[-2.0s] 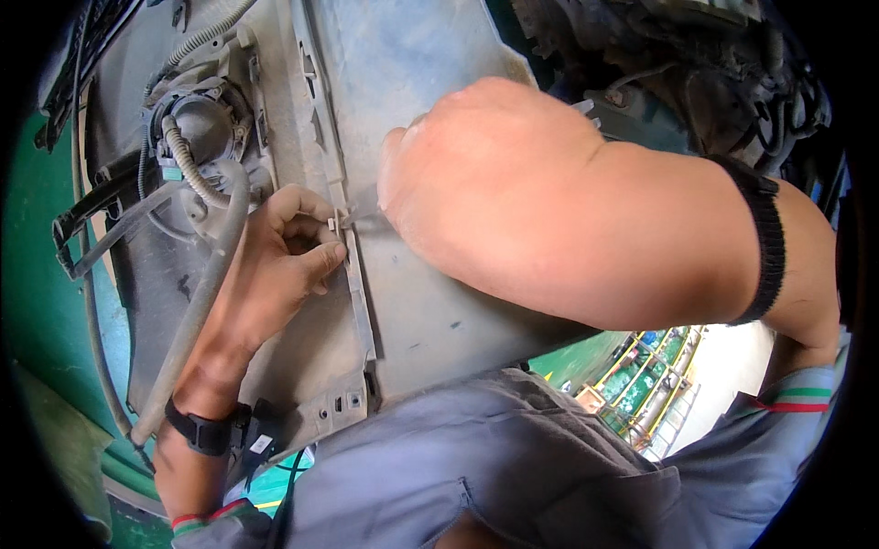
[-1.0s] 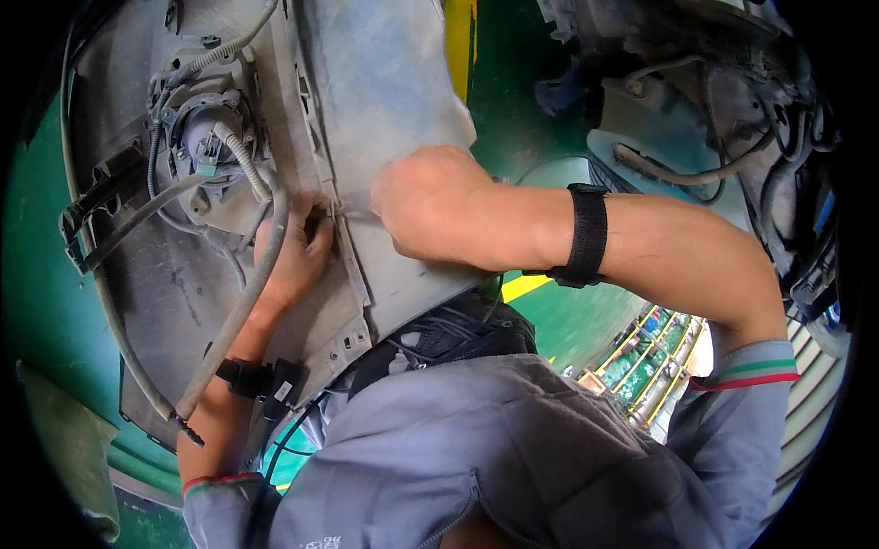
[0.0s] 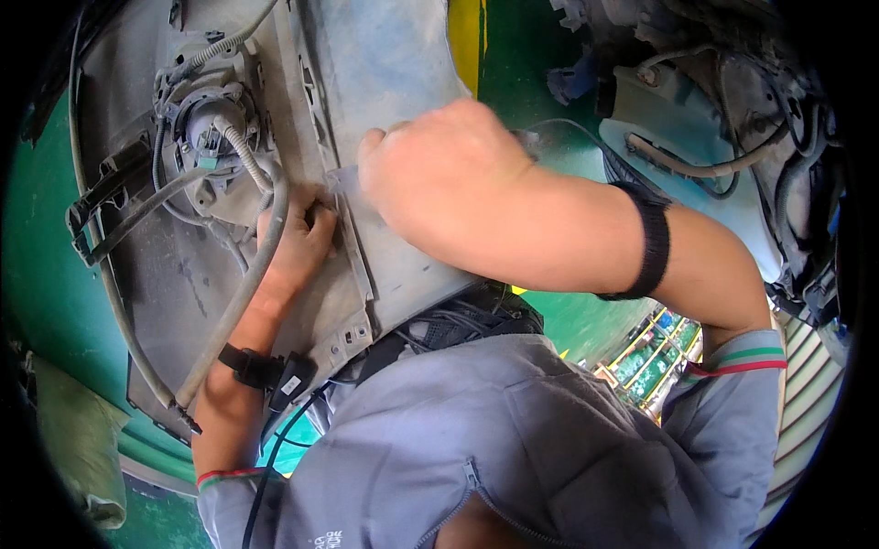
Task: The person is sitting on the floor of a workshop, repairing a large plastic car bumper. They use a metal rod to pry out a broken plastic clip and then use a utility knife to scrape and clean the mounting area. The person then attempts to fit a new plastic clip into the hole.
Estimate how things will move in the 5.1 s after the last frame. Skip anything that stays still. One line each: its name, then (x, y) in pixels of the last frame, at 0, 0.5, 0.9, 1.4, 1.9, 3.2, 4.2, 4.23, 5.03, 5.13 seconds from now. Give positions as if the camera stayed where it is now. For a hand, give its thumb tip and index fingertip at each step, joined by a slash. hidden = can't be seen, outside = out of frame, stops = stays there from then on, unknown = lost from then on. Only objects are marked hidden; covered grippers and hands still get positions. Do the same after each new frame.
large plastic car bumper: (277, 141) (280, 139) (295, 134) (337, 172) (597, 315) (359, 163) (318, 200) (316, 202) (294, 178) (294, 176)
forked metal pry tool: (349, 178) (458, 141) (464, 131) (476, 133) (518, 352) (492, 208) hidden hidden hidden hidden
left hand: (321, 210)/(323, 203) (334, 221)/(336, 201) (332, 206)/(329, 198) (353, 242)/(354, 235) (488, 382)/(514, 374) (309, 307)/(306, 292) (329, 298)/(328, 297) (326, 298)/(325, 297) (300, 292)/(281, 302) (310, 291)/(281, 302)
right hand: (404, 183)/(406, 161) (485, 178)/(507, 151) (485, 172)/(497, 145) (487, 160)/(498, 133) (523, 393)/(528, 354) (498, 200)/(502, 203) (373, 276)/(371, 262) (374, 277)/(371, 263) (354, 283)/(353, 272) (346, 279)/(345, 268)

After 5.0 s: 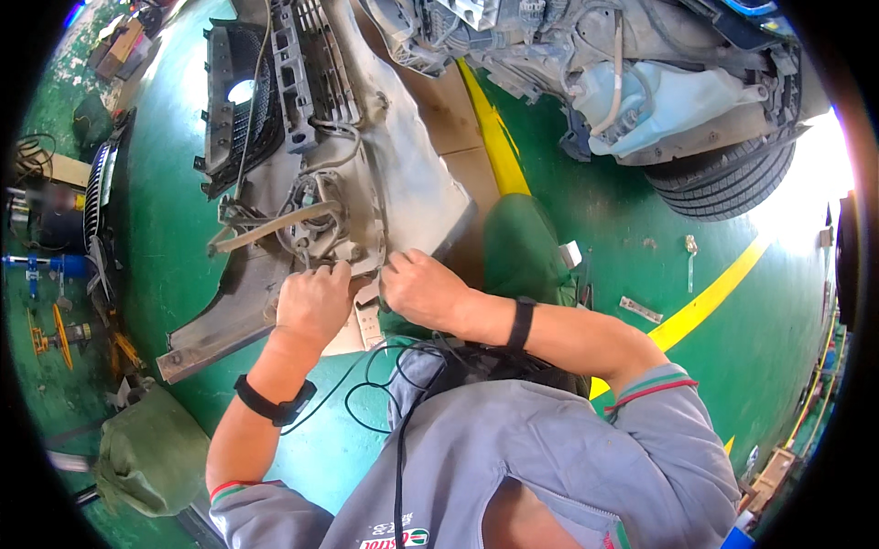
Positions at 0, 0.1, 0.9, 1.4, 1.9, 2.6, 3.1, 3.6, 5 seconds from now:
large plastic car bumper: (343, 185) (345, 187) (349, 189) (350, 195) (353, 167) (348, 164) (343, 166) (346, 178) (288, 174)
left hand: (355, 285)/(339, 285) (361, 284)/(339, 286) (340, 316)/(330, 322) (329, 351)/(325, 346) (325, 354)/(319, 349) (334, 346)/(330, 341) (344, 333)/(339, 320) (334, 353)/(357, 349) (252, 400)/(213, 398)
right hand: (399, 293)/(401, 287) (397, 295)/(399, 290) (392, 307)/(390, 297) (450, 147)/(447, 135) (419, 160)/(414, 178) (425, 153)/(418, 173) (426, 152)/(424, 177) (438, 123)/(439, 108) (413, 268)/(403, 252)

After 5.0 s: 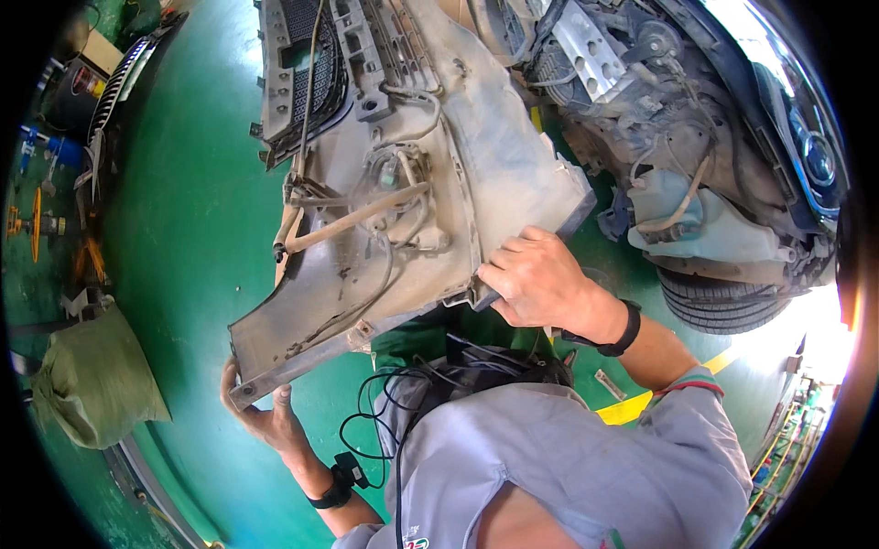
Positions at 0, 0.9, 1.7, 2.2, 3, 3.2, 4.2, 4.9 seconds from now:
large plastic car bumper: (426, 165) (442, 168) (447, 177) (450, 186) (443, 186) (439, 198) (444, 211) (446, 211)
left hand: (287, 381)/(229, 365) (230, 345)/(223, 345) (434, 318)/(418, 318) (433, 316)/(421, 312) (442, 327)/(422, 318) (454, 261)/(433, 267) (450, 246)/(441, 257) (446, 243)/(442, 253)
right hand: (499, 294)/(501, 279) (489, 292)/(498, 287) (483, 301)/(491, 302) (477, 315)/(481, 311) (482, 314)/(487, 312) (476, 325)/(484, 319) (471, 328)/(479, 306) (475, 317)/(481, 299)

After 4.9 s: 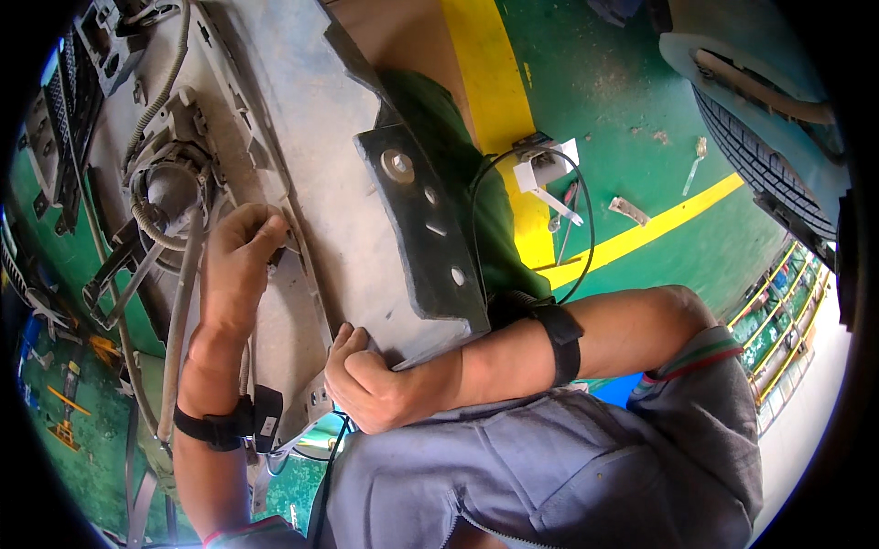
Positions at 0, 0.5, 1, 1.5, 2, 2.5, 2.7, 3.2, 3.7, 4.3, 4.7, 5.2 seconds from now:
large plastic car bumper: (240, 178) (235, 177) (222, 167) (205, 174) (175, 190) (172, 184) (182, 170) (218, 159) (218, 163) (208, 161) (176, 176) (184, 162)
left hand: (279, 217)/(287, 228) (297, 215)/(281, 241) (292, 212)/(282, 242) (323, 411)/(297, 399) (311, 430)/(264, 421) (298, 443)/(255, 440) (293, 446)/(248, 444) (289, 453)/(247, 456) (289, 455)/(246, 464) (307, 440)/(259, 458) (318, 450)/(268, 462) (316, 458)/(262, 460)
right hand: (364, 355)/(358, 338) (362, 368)/(359, 341) (351, 366)/(369, 360) (361, 353)/(377, 356) (361, 356)/(377, 361) (549, 270)/(549, 264) (483, 14)/(460, 25) (365, 36)/(347, 46) (365, 36)/(348, 47) outside (230, 106)/(256, 69) (263, 103)/(296, 89)

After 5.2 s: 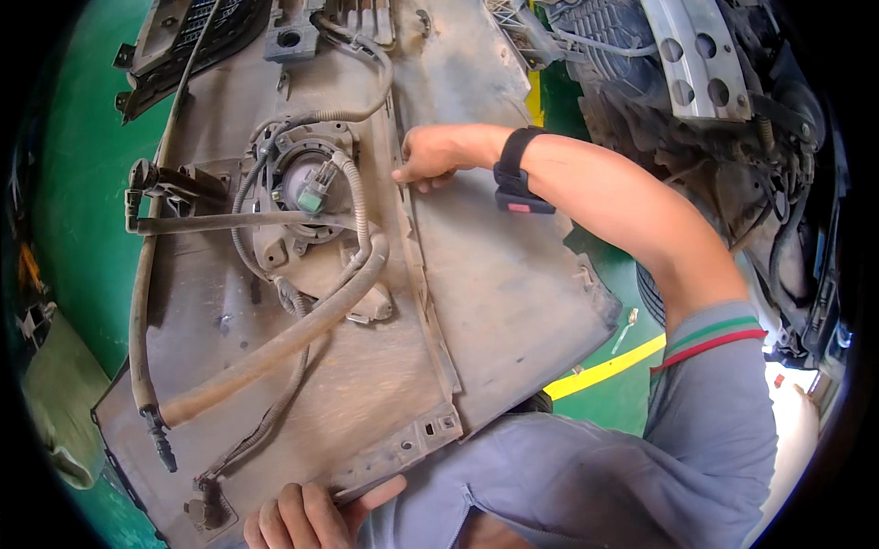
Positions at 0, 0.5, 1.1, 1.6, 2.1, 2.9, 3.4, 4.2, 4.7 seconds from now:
large plastic car bumper: (371, 178) (377, 193) (374, 192) (374, 194) (374, 195) (368, 199) (370, 198) (373, 197) (371, 209)
left hand: (391, 483)/(310, 487) (391, 476)/(314, 482) (389, 479)/(305, 490) (379, 486)/(301, 501) (382, 487)/(300, 501) (396, 488)/(313, 493) (391, 488)/(315, 490) (403, 484)/(307, 487) (410, 458)/(328, 454)
right hand: (392, 181)/(417, 188) (413, 209)/(413, 194) (381, 171)/(386, 184) (389, 171)/(403, 183) (388, 168)/(401, 183) (436, 274)/(444, 272) (451, 295)/(457, 281) (452, 295)/(456, 283) (489, 409)/(496, 389)

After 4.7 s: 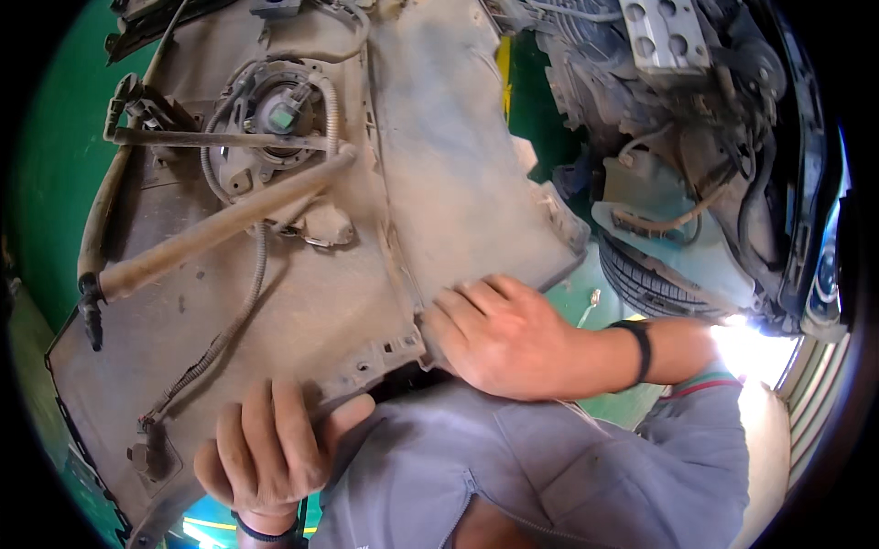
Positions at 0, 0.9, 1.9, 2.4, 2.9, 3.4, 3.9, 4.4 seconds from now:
large plastic car bumper: (343, 117) (375, 131) (375, 126) (377, 128) (368, 131) (368, 150) (365, 135) (335, 124)
left hand: (368, 396)/(273, 386) (363, 302)/(319, 331) (375, 380)/(326, 361) (347, 327)/(343, 329) (356, 310)/(347, 311) (349, 287)/(342, 284) (370, 321)/(358, 325) (385, 349)/(385, 361)
right hand: (457, 351)/(465, 327) (407, 353)/(418, 351) (408, 358)/(416, 355) (409, 336)/(413, 330) (403, 331)/(404, 325) (405, 318)/(400, 315) (442, 345)/(436, 337) (408, 194)/(429, 191)

